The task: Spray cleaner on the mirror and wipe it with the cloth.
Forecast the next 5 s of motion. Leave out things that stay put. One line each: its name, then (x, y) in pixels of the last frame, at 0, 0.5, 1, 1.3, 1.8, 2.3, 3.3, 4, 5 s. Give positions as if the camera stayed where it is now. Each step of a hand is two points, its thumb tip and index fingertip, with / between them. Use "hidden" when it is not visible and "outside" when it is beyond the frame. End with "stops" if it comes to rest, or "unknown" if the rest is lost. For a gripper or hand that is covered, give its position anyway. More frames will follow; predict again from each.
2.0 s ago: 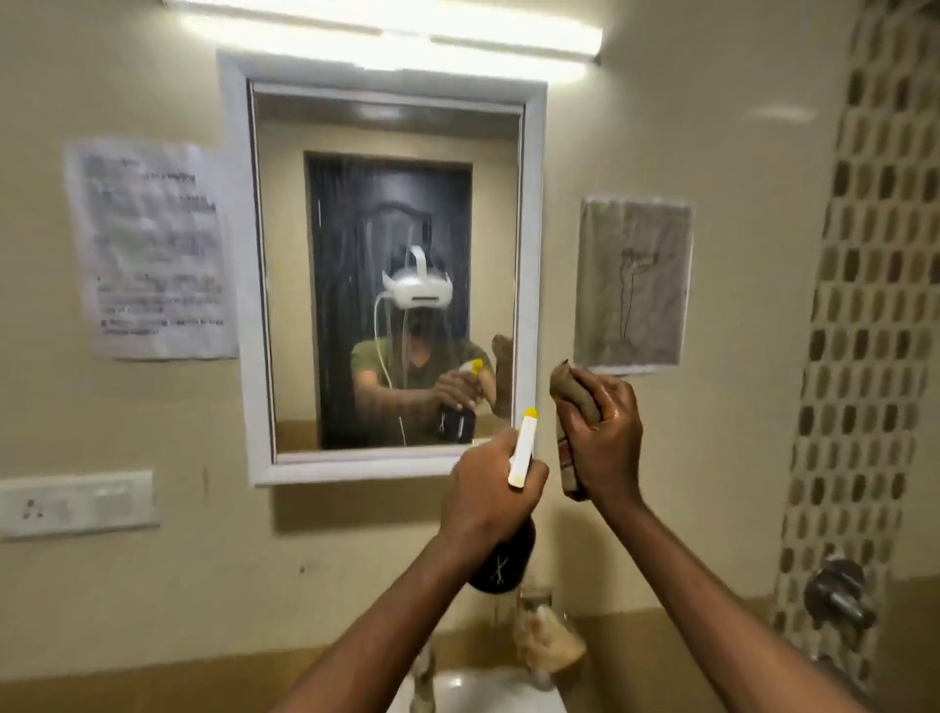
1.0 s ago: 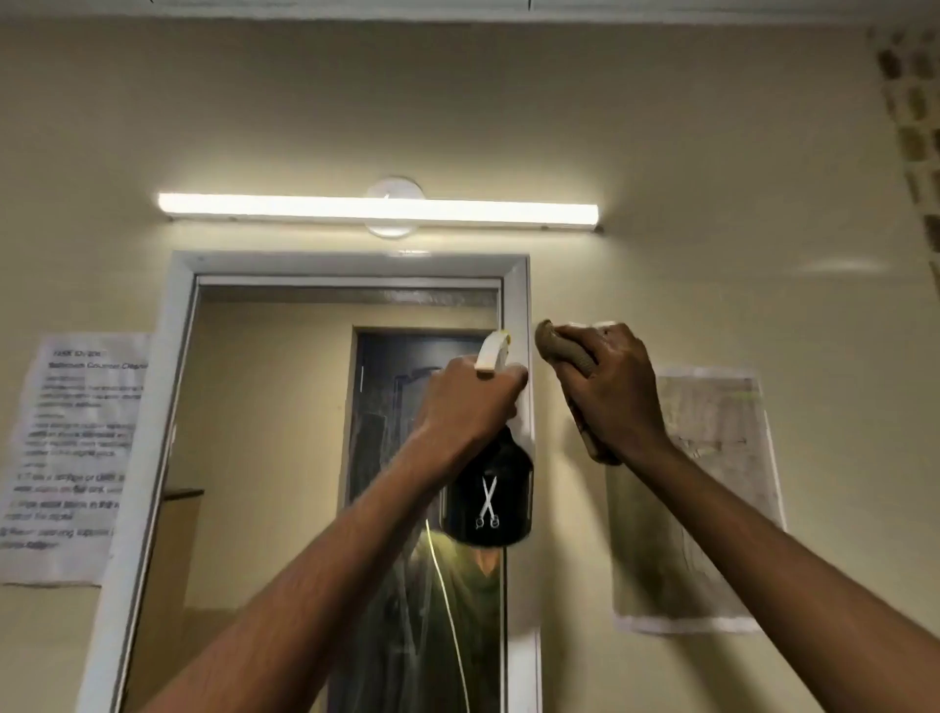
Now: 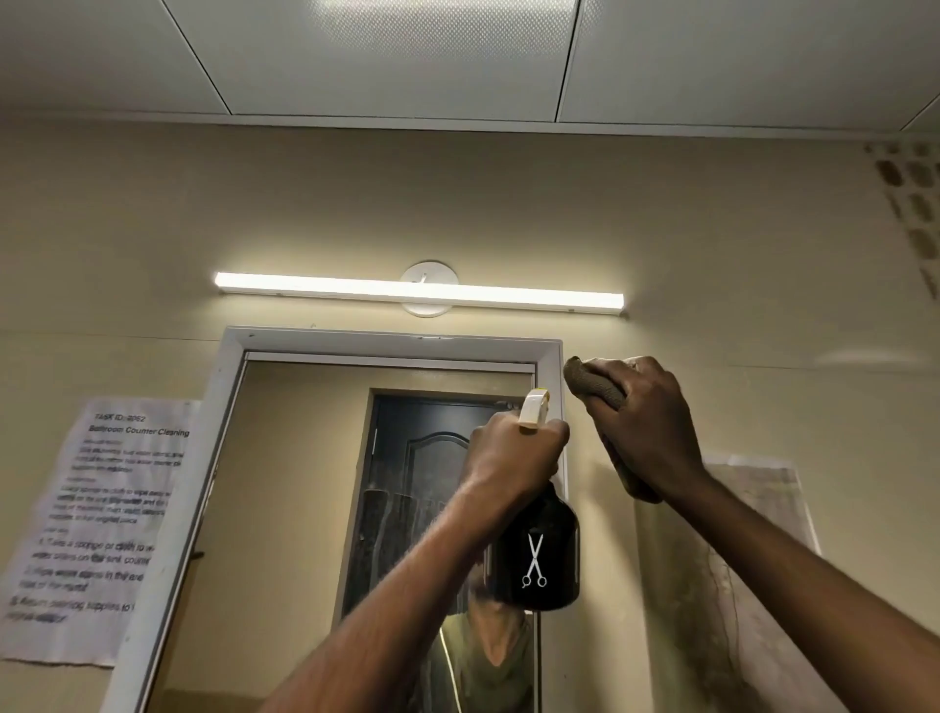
black spray bottle with scissors logo: (535, 523) (539, 538) (526, 546) (527, 583) (534, 593) (538, 590) outside outside outside
folded brown cloth: (608, 416) (615, 418) (574, 371) (572, 413) (569, 414) (569, 392) (572, 504) (572, 533) outside
left hand: (571, 425)/(566, 446) (570, 436)/(564, 456) (559, 443)/(553, 461) (561, 474)/(561, 498) (563, 477)/(562, 499) (572, 472)/(565, 494) (563, 591)/(556, 604) (562, 674)/(554, 697) outside
right hand: (587, 392)/(589, 361) (591, 396)/(597, 366) (552, 355)/(549, 321) (547, 405)/(539, 370) (549, 408)/(545, 376) (549, 383)/(543, 353) (560, 517)/(543, 478) (558, 545)/(542, 501) outside/(542, 670)

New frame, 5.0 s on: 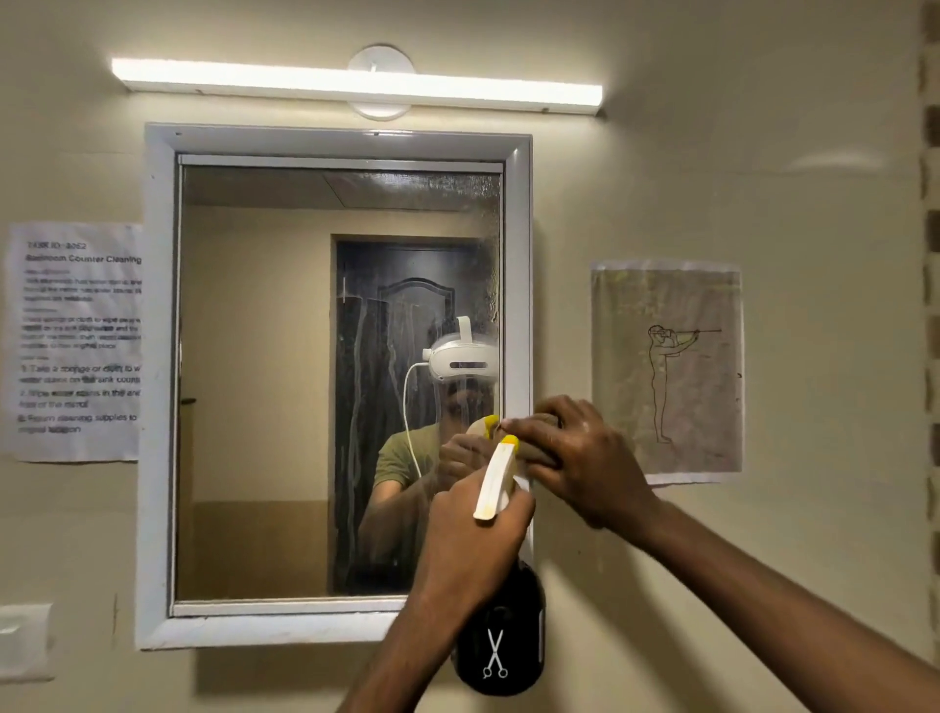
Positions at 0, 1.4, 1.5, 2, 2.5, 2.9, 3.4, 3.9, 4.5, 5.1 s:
black spray bottle with scissors logo: (499, 600) (494, 699) (495, 697) outside outside outside outside outside outside outside
folded brown cloth: (540, 448) (536, 490) (534, 416) (540, 590) (537, 599) (559, 625) (533, 650) (538, 644) (558, 645) (520, 644)
left hand: (523, 488)/(520, 505) (524, 580)/(518, 597) (518, 581)/(514, 599) (516, 670)/(509, 687) (519, 711)/outside outside outside outside outside outside
right hand: (526, 461)/(505, 425) (522, 496)/(508, 461) (523, 420)/(512, 387) (518, 600)/(507, 562) (526, 595)/(513, 553) (531, 616)/(512, 602) (479, 638)/(472, 640) (497, 622)/(477, 616) (513, 625)/(496, 616) (471, 636)/(459, 626)

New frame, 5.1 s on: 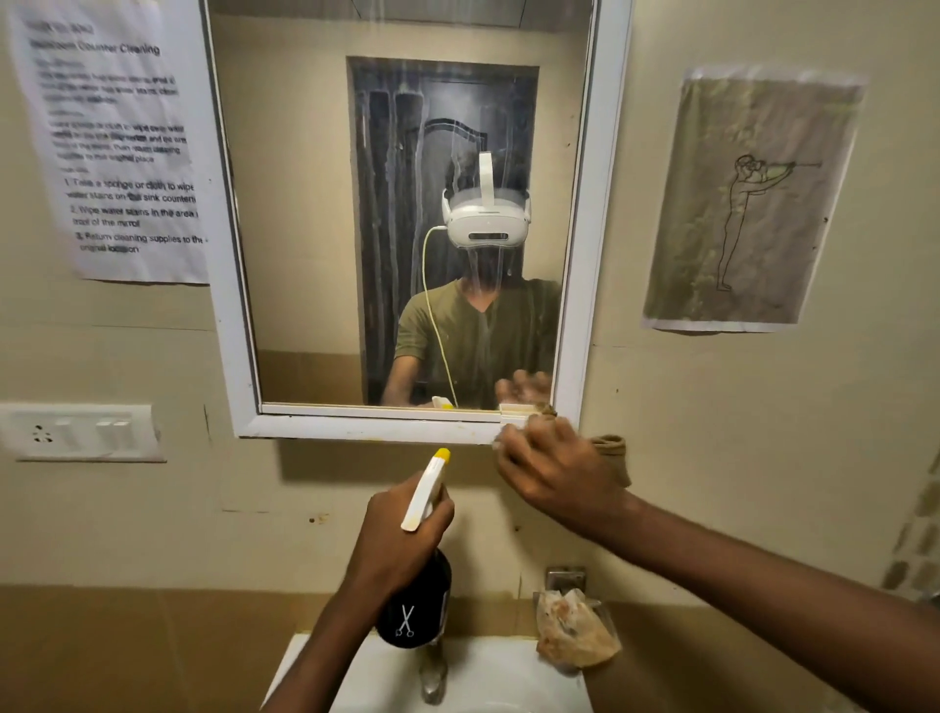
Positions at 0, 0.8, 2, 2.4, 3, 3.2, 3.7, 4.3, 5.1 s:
black spray bottle with scissors logo: (414, 573) (426, 570) (334, 560) (267, 576) (259, 559) (233, 567) (186, 563) (56, 561) (112, 464)
folded brown cloth: (570, 448) (605, 457) (496, 427) (385, 424) (376, 422) (410, 423) (355, 421) (256, 359) (268, 378)
left hand: (445, 504)/(439, 516) (463, 507)/(458, 516) (373, 493)/(369, 502) (308, 505)/(307, 514) (291, 488)/(293, 497) (268, 498)/(268, 512) (215, 492)/(216, 507) (120, 465)/(135, 479) (152, 363)/(173, 393)
right hand: (527, 440)/(514, 434) (564, 442)/(550, 429) (441, 430)/(441, 424) (335, 424)/(334, 424) (328, 429)/(328, 433) (358, 433)/(358, 435) (304, 428)/(307, 428) (226, 338)/(217, 329) (224, 368)/(217, 353)

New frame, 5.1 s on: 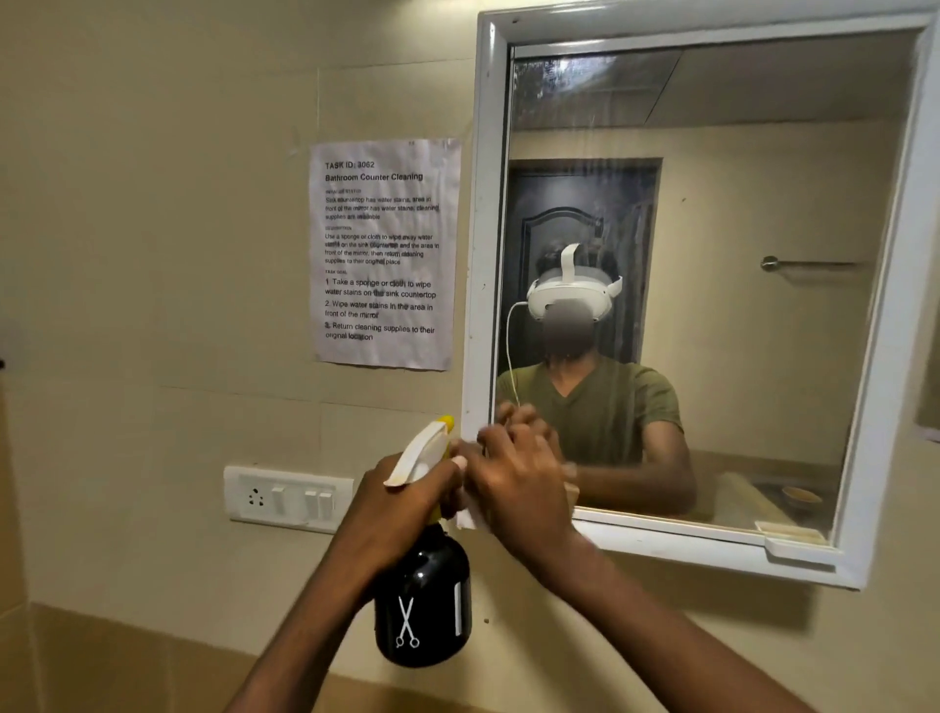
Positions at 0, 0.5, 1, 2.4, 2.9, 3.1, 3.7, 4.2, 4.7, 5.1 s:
black spray bottle with scissors logo: (421, 566) (404, 513) (386, 455) (416, 395) (412, 325) (423, 316) (411, 262) (427, 284) (409, 224) (426, 229)
folded brown cloth: (511, 473) (506, 494) (491, 314) (514, 380) (509, 273) (525, 338) (507, 233) (518, 311) (501, 163) (517, 213)
left hand: (460, 463)/(462, 491) (450, 403)/(444, 441) (439, 347)/(441, 386) (452, 284)/(456, 323) (448, 223)/(454, 260) (455, 213)/(460, 248) (448, 155)/(454, 188) (461, 179)/(465, 218) (443, 119)/(445, 136) (460, 126)/(463, 151)
right hand: (470, 460)/(464, 444) (459, 480)/(457, 459) (462, 310)/(467, 277) (458, 390)/(461, 360) (464, 267)/(467, 238) (474, 346)/(473, 311) (458, 217)/(467, 192) (474, 313)/(472, 295) (464, 160)/(467, 138) (475, 214)/(476, 206)

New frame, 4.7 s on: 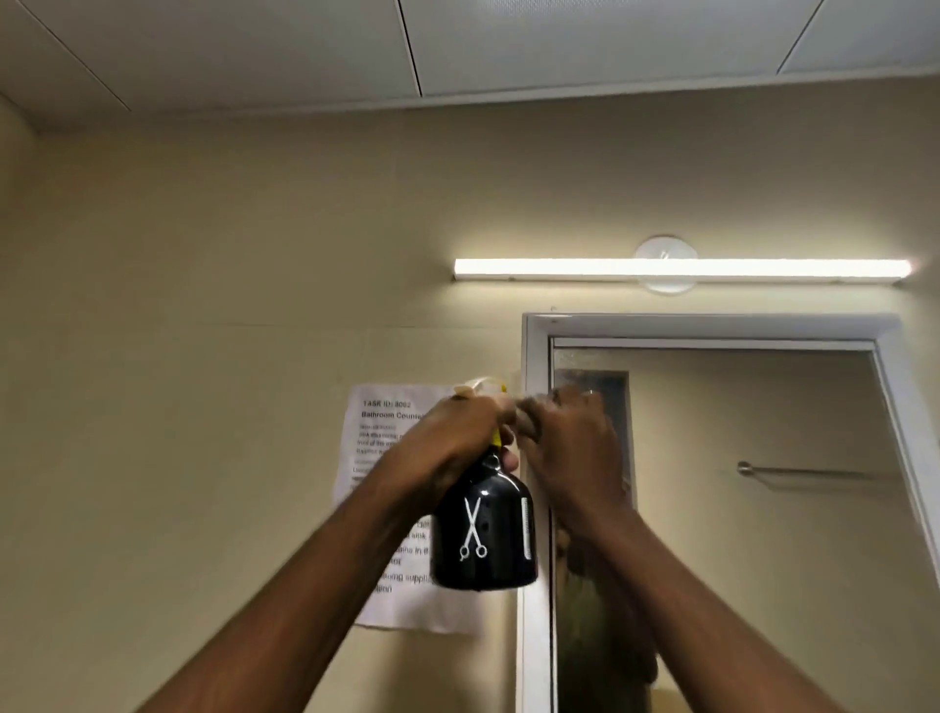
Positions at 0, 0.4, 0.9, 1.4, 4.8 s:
black spray bottle with scissors logo: (483, 504) (495, 505) (487, 419) (495, 424) (684, 380)
folded brown cloth: (552, 431) (571, 478) (549, 359) (564, 403) (728, 326)
left hand: (518, 411)/(521, 427) (532, 415)/(532, 433) (525, 348)/(527, 358) (525, 354)/(527, 366) (761, 296)/(737, 332)
right hand: (517, 426)/(519, 407) (528, 476)/(529, 468) (519, 354)/(523, 333) (512, 387)/(523, 370) (711, 313)/(722, 308)

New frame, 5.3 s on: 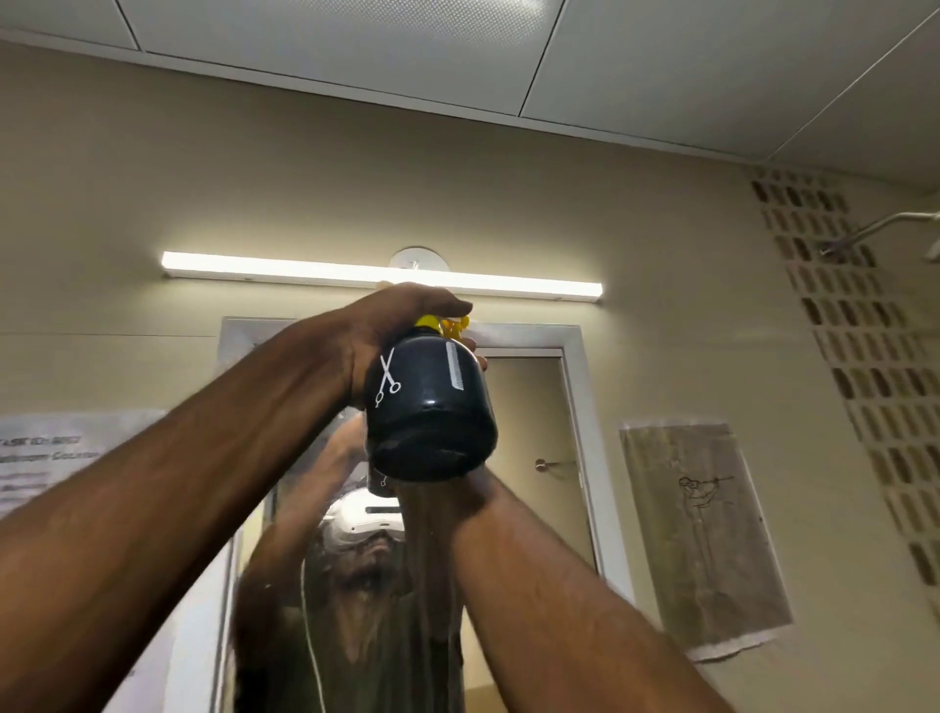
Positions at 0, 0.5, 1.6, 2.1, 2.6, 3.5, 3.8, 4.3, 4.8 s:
black spray bottle with scissors logo: (415, 380) (468, 372) (558, 450) (471, 456) (309, 462) (38, 667) outside outside outside
folded brown cloth: (485, 339) (525, 344) (590, 355) (596, 354) (420, 341) (261, 500) outside outside outside

